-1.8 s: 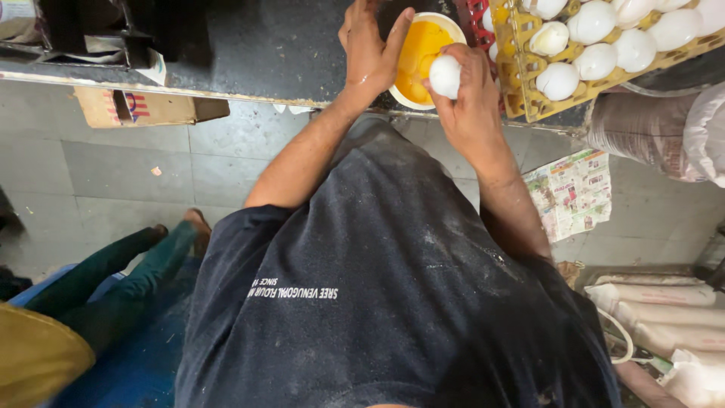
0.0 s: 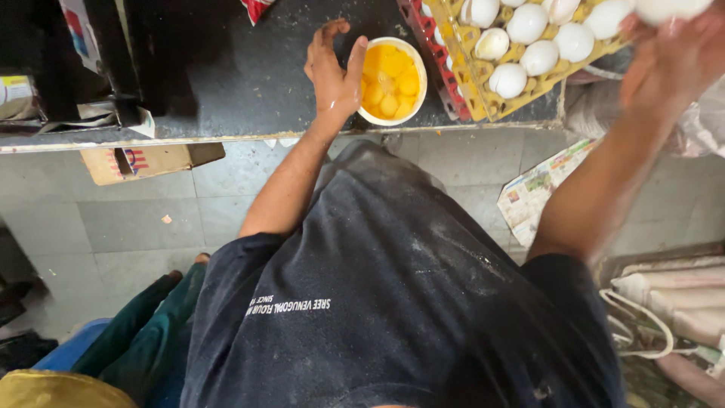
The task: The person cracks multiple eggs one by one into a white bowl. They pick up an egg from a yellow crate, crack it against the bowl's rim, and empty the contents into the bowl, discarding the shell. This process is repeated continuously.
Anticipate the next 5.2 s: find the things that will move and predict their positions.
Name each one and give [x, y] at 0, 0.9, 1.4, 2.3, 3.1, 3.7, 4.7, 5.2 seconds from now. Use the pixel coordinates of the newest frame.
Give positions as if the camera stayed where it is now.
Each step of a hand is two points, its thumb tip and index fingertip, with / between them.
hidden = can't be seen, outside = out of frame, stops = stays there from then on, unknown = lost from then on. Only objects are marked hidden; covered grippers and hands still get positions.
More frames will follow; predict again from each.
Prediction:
white egg: [671, 8] [408, 85] [399, 73] outside hidden hidden hidden hidden
white egg: hidden hidden hidden hidden [630, 44] [422, 85] [605, 18] hidden
right hand: outside [391, 95]/[406, 59] [385, 86]/[400, 51] [605, 5]/outside [589, 47]/[681, 18] [404, 95]/[418, 60] [559, 40]/outside [434, 143]/[446, 142]

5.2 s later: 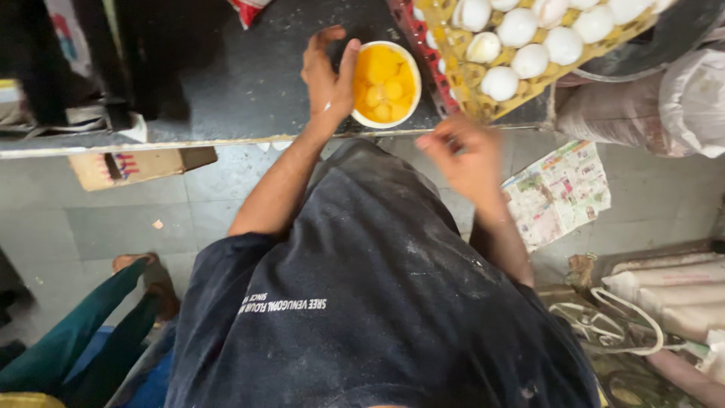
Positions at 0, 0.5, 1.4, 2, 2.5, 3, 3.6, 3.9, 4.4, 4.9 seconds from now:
white plastic bowl: [383, 84] [350, 67] [378, 230] [490, 389] [526, 360] [499, 240] [536, 77] [581, 1] outside outside
left hand: [353, 46]/[338, 34] [294, 95]/[276, 71] [292, 171]/[274, 148] [337, 268]/[321, 264] [444, 276]/[446, 256] [381, 186]/[378, 167] [381, 66]/[385, 54] [414, 47]/[413, 23] [449, 54]/[443, 4] [452, 56]/[444, 9]
right hand: [425, 143]/[437, 142] [378, 94]/[377, 99] [399, 259]/[398, 256] outside [533, 393]/[535, 391] [518, 272]/[521, 270] [568, 115]/[573, 111] [615, 43]/[616, 42] [606, 9]/[605, 6] outside

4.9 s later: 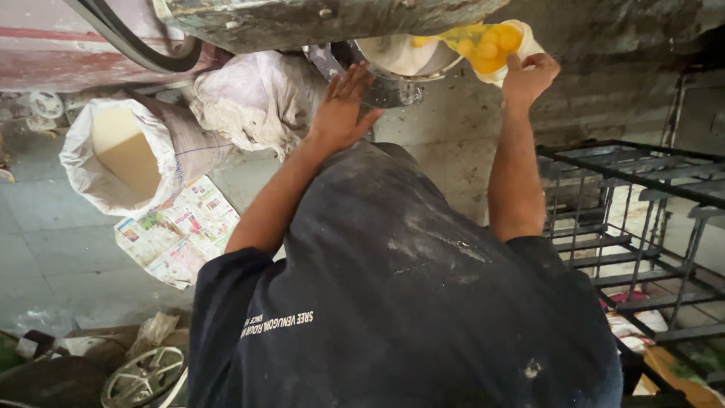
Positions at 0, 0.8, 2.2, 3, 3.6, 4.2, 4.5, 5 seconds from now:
white plastic bowl: [504, 52] [576, 3] [322, 128] [281, 103] [268, 85] [267, 77] [282, 83] [276, 98]
left hand: [381, 113]/[370, 76] [385, 111]/[373, 77] [293, 157]/[297, 156] [261, 135]/[262, 123] [246, 118]/[249, 114] [242, 114]/[251, 113] [247, 110]/[255, 110] [234, 104]/[244, 108]
right hand: [513, 44]/[537, 49] outside [368, 113]/[366, 113] [325, 118]/[324, 112] [322, 94]/[319, 84] [345, 54]/[338, 28] outside [506, 26]/outside

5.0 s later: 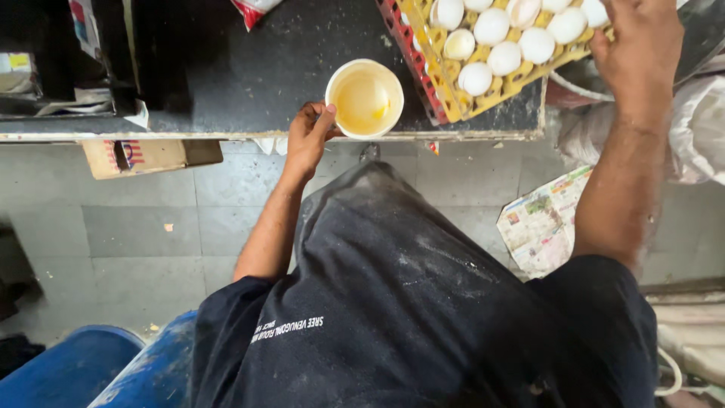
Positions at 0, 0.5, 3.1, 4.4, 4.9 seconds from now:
left hand: [327, 104]/[332, 108] [337, 98]/[331, 91] [335, 100]/[325, 82] [337, 99]/[316, 71] [337, 102]/[320, 83]
right hand: [606, 43]/[616, 15] [475, 111]/[499, 93] [590, 73]/[590, 49] [402, 103]/[412, 85] unknown

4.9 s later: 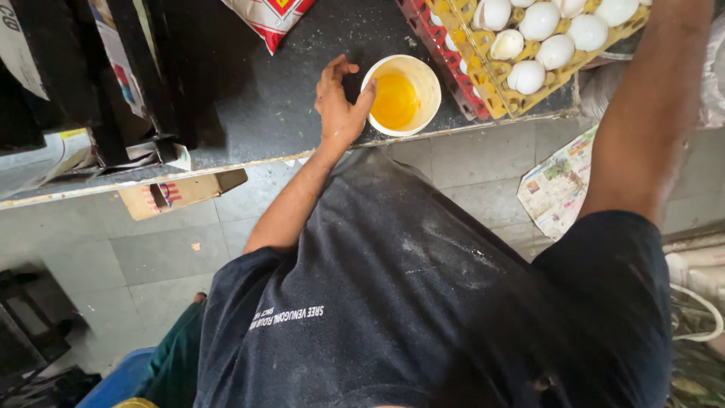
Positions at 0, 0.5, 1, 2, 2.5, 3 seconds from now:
left hand: [372, 85]/[351, 68] [369, 83]/[347, 66] [373, 83]/[351, 64] [368, 86]/[347, 65] [368, 84]/[338, 54] [367, 84]/[355, 69]

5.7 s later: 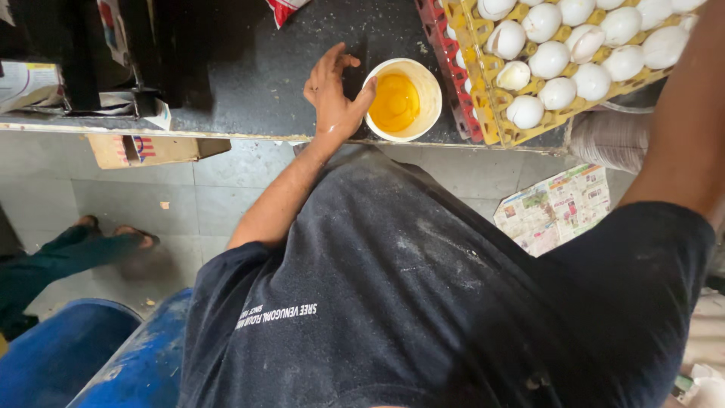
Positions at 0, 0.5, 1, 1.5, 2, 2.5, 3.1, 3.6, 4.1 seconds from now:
white egg: hidden [512, 106] [435, 123] [429, 112] [427, 132] [423, 105] [443, 95] hidden hidden
left hand: [372, 86]/[342, 49] [375, 89]/[354, 56] [376, 91]/[360, 65] [378, 91]/[362, 67] [380, 95]/[366, 70] [380, 95]/[365, 68] [381, 93]/[368, 68] [374, 90]/[353, 50] [374, 87]/[349, 42]

